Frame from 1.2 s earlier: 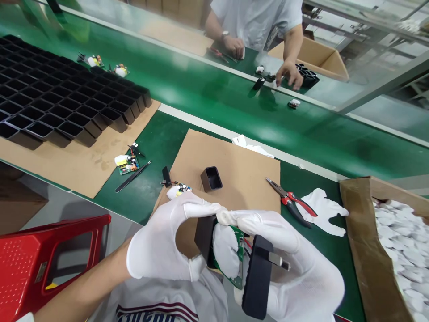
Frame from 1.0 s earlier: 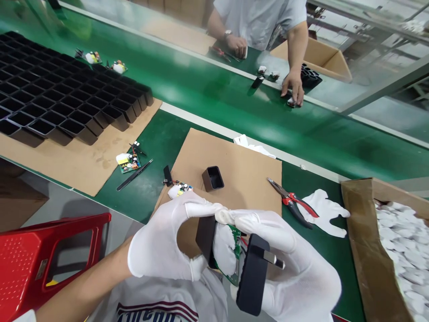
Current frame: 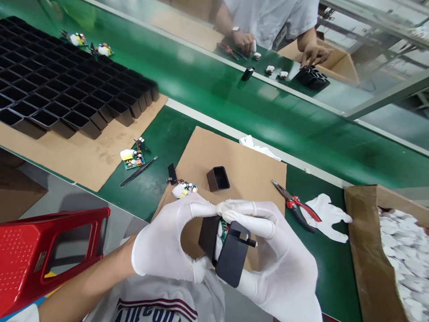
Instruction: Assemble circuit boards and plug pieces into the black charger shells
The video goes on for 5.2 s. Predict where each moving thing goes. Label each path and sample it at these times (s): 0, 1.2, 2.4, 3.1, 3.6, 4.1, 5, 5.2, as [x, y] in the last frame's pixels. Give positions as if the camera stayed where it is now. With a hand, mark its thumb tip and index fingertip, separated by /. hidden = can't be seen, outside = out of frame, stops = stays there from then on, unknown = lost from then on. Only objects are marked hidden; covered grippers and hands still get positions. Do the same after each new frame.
black charger shell: [210, 239] [211, 238] [201, 256] [231, 271] [237, 257] [228, 255] [222, 253] [221, 252]
circuit board with wired black plug cap: [222, 237] [218, 241] [227, 259] [275, 289] [294, 295] [264, 281] [246, 273] [246, 274]
left hand: [206, 256]/[225, 214] [201, 247]/[224, 213] [189, 272]/[224, 232] [241, 312]/[243, 241] [222, 269]/[251, 235] [225, 281]/[246, 233] [213, 265]/[242, 230] [211, 265]/[240, 229]
right hand: [215, 247]/[223, 216] [222, 236]/[229, 209] [229, 304]/[224, 229] outside/[275, 243] [267, 291]/[320, 269] [246, 284]/[287, 256] [228, 291]/[260, 251] [233, 293]/[263, 250]

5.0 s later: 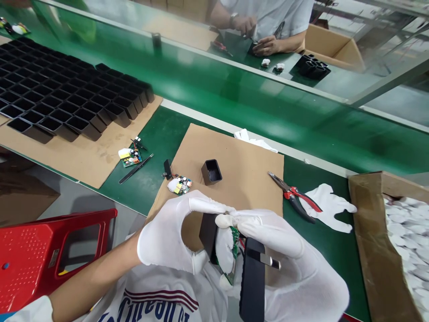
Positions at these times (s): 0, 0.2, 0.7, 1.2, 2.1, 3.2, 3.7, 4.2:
circuit board with wired black plug cap: [227, 250] [225, 248] [223, 245] [243, 248] [219, 244] [219, 240] [216, 237] [217, 236]
left hand: [203, 249]/[226, 212] [202, 250]/[224, 212] [201, 248]/[222, 210] [203, 249]/[221, 210] [205, 254]/[220, 209] stops
right hand: [213, 269]/[235, 225] [216, 268]/[237, 223] [211, 264]/[230, 220] [231, 256]/[250, 217] [218, 265]/[236, 219] [209, 256]/[228, 213] [207, 250]/[220, 211] [225, 235]/[219, 203]

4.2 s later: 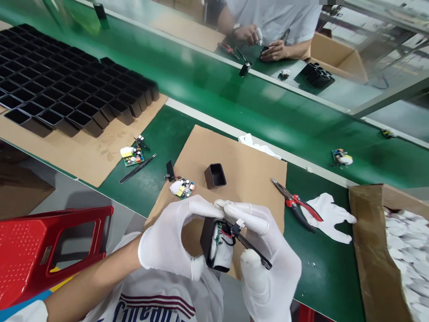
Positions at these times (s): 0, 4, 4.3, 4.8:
black charger shell: [214, 242] [230, 234] [180, 210] [68, 172]
circuit board with wired black plug cap: [223, 246] [241, 208] [194, 186] [74, 156]
left hand: [203, 258]/[222, 218] [249, 245]/[234, 216] [174, 215]/[185, 191] [65, 176]/[77, 165]
right hand: [235, 248]/[227, 212] [251, 237]/[231, 225] [298, 216]/[297, 214] [144, 188]/[148, 184]

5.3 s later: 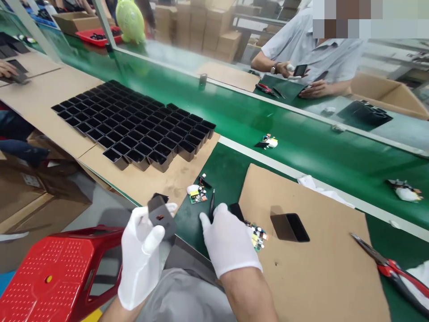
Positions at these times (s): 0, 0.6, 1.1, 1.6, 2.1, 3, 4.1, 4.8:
black charger shell: [161, 217] [205, 232] [255, 259] [265, 266] [255, 264] [240, 259] [245, 258] [269, 276]
circuit board with wired black plug cap: [160, 199] [201, 217] [242, 234] [251, 241] [238, 237] [221, 237] [232, 234] [256, 245]
black tweezers: [212, 206] [263, 261] [335, 311] [332, 313] [310, 301] [288, 292] [323, 310] outside
left hand: [165, 219]/[160, 209] [214, 234]/[187, 232] [269, 266]/[240, 247] [282, 277]/[253, 259] [266, 273]/[240, 256] [249, 268]/[228, 253] [255, 266]/[234, 250] [282, 289]/[258, 264]
right hand: [211, 214]/[216, 216] [257, 249]/[255, 232] [302, 281]/[280, 269] [309, 287]/[280, 259] [297, 278]/[272, 254] [269, 271]/[245, 261] [293, 286]/[268, 269] [316, 304]/[290, 283]

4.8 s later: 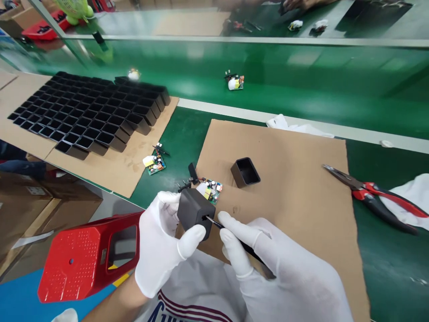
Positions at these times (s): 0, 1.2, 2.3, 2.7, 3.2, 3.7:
black charger shell: [196, 213] [192, 212] [184, 202] [187, 203] [188, 205] [192, 209]
circuit board with wired black plug cap: [184, 188] [173, 190] hidden hidden [170, 182] [170, 187]
black tweezers: [241, 245] [229, 230] [262, 230] [241, 246] [233, 238] [231, 235]
left hand: [207, 222]/[187, 205] [202, 217]/[180, 200] [184, 200]/[184, 194] [198, 207]/[181, 188] [198, 213]/[175, 192] [198, 215]/[178, 196]
right hand: [233, 227]/[219, 216] [221, 216]/[202, 205] [250, 219]/[245, 216] [226, 227]/[214, 220] [219, 220]/[210, 203] [224, 218]/[202, 206]

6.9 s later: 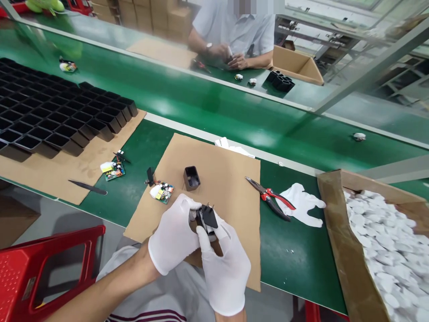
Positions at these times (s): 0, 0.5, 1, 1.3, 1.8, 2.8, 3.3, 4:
black charger shell: [206, 224] [203, 220] [226, 220] [212, 218] [210, 218] [220, 229] [217, 227] [188, 229]
circuit board with wired black plug cap: [206, 218] [205, 217] [237, 218] [213, 215] [210, 215] [229, 216] [226, 211] [190, 226]
left hand: [203, 224]/[203, 213] [200, 223]/[198, 214] [192, 224]/[193, 206] [190, 217]/[192, 205] [203, 229]/[208, 208] [224, 244]/[217, 206] [218, 241]/[213, 205] [194, 240]/[189, 226]
right hand: [205, 225]/[207, 210] [206, 228]/[208, 217] [221, 226]/[223, 215] [213, 224]/[213, 213] [216, 224]/[220, 207] [228, 233]/[205, 217] [220, 233]/[204, 209] [271, 204]/[276, 205]

